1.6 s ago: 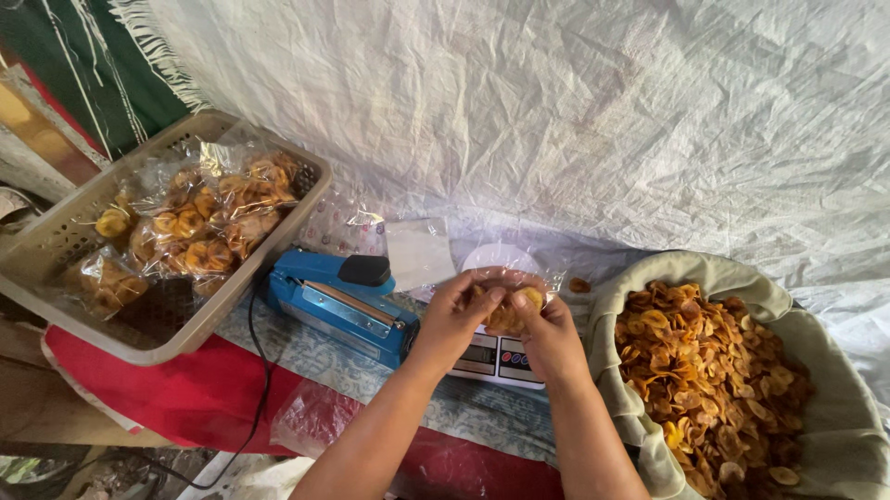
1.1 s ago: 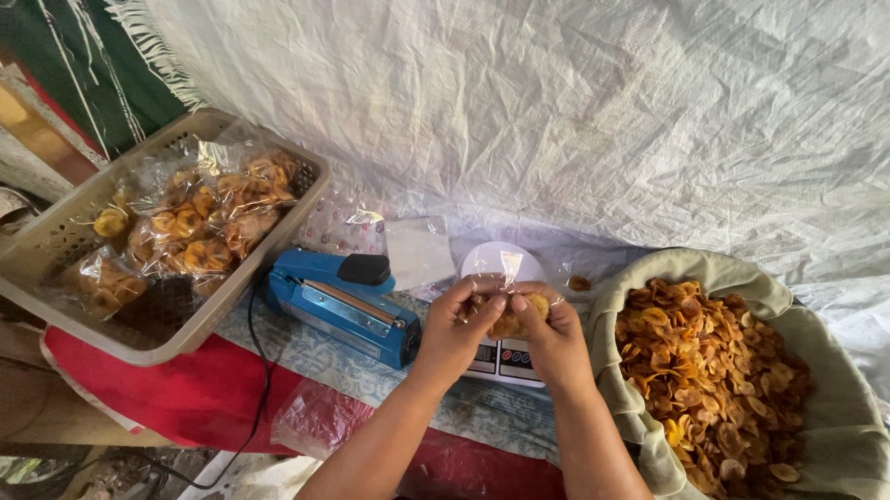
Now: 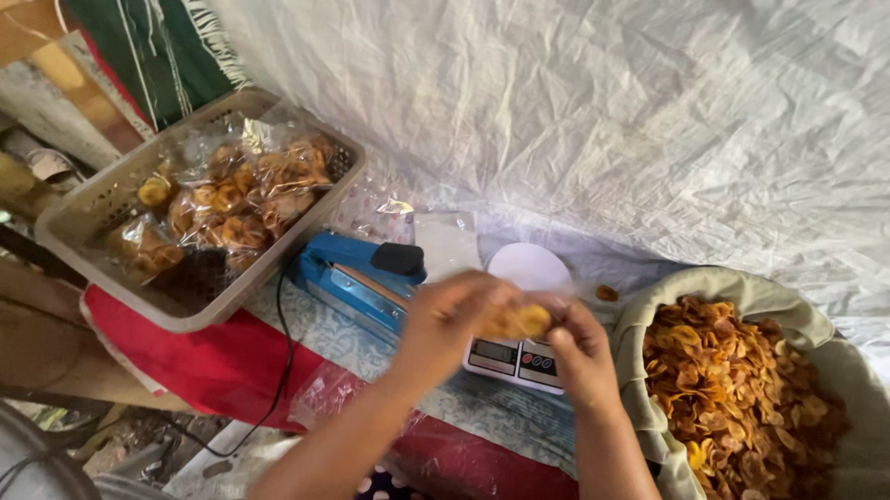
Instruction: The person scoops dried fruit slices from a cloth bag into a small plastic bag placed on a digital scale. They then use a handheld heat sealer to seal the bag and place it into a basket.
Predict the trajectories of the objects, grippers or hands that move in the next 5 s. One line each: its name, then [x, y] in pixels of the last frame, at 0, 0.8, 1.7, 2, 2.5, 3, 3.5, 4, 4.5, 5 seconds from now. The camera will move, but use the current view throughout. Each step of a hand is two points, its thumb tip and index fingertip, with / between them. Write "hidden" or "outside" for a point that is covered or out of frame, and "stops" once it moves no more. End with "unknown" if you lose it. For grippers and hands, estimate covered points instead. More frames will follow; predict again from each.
clear plastic packet filled with dried fruit slices: [516, 319] [288, 169] [299, 169] stops
small empty clear plastic bag: hidden hidden [444, 243] [474, 276] [573, 314] [578, 323] [578, 330] [579, 331] [583, 326] [592, 353]
left hand: [498, 297]/[510, 299] [328, 186]/[319, 155] [444, 297]/[447, 277] [479, 278]/[479, 268] [529, 296]/[541, 290] [540, 301]/[549, 306] [542, 303]/[547, 317] [543, 301]/[546, 313] [508, 276]/[525, 272] [564, 321]/[565, 314]
right hand: [555, 332]/[534, 305] [459, 289]/[453, 270] [461, 290]/[453, 277] [490, 304]/[486, 291] [620, 291]/[610, 285] [623, 321]/[614, 312] [620, 328]/[611, 320] [620, 329]/[610, 321] [637, 331]/[626, 321] [628, 313]/[663, 282]

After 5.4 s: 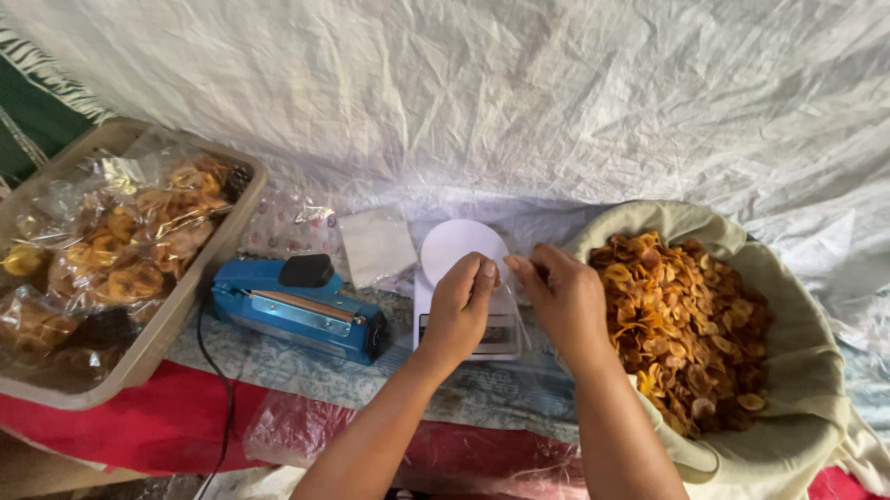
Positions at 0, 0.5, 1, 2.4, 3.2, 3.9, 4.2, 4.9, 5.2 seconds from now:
small empty clear plastic bag: [519, 312] [520, 336] [535, 320] [527, 322] [527, 296] [523, 293] [550, 284] [601, 268] [606, 252]
left hand: [491, 270]/[487, 281] [489, 274]/[494, 295] [529, 310]/[528, 303] [512, 278]/[512, 283] [511, 297]/[507, 295] [505, 280]/[507, 283] [519, 279]/[524, 274] [578, 289]/[601, 252] [588, 273]/[601, 233]
right hand: [512, 263]/[532, 274] [524, 260]/[541, 273] [532, 277]/[546, 275] [541, 285]/[541, 276] [540, 287]/[555, 259] [541, 286]/[545, 278] [581, 294]/[584, 288] [622, 277]/[616, 265] [652, 272]/[649, 258]

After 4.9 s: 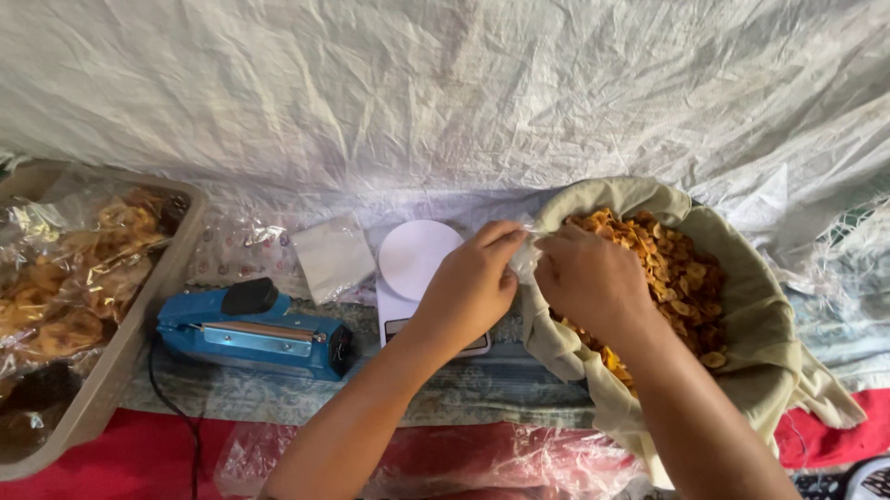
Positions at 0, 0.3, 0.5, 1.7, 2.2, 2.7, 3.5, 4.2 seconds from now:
small empty clear plastic bag: [526, 250] [528, 234] [504, 228] [502, 255] [511, 254] [507, 254] [507, 253] [512, 264]
handful of dried fruit slices: hidden hidden hidden [555, 247] [602, 264] [578, 248] [575, 291] [573, 272]
left hand: [508, 274]/[523, 234] [516, 257]/[521, 216] [495, 244]/[493, 203] [495, 279]/[501, 245] [492, 267]/[501, 234] [488, 268]/[498, 236] [489, 262]/[499, 231] [503, 279]/[514, 254]
right hand: [547, 255]/[542, 244] [573, 245]/[571, 232] [603, 290]/[605, 274] [547, 254]/[535, 236] [593, 273]/[590, 264] [575, 249]/[566, 239] [573, 300]/[564, 277] [565, 279]/[559, 262]

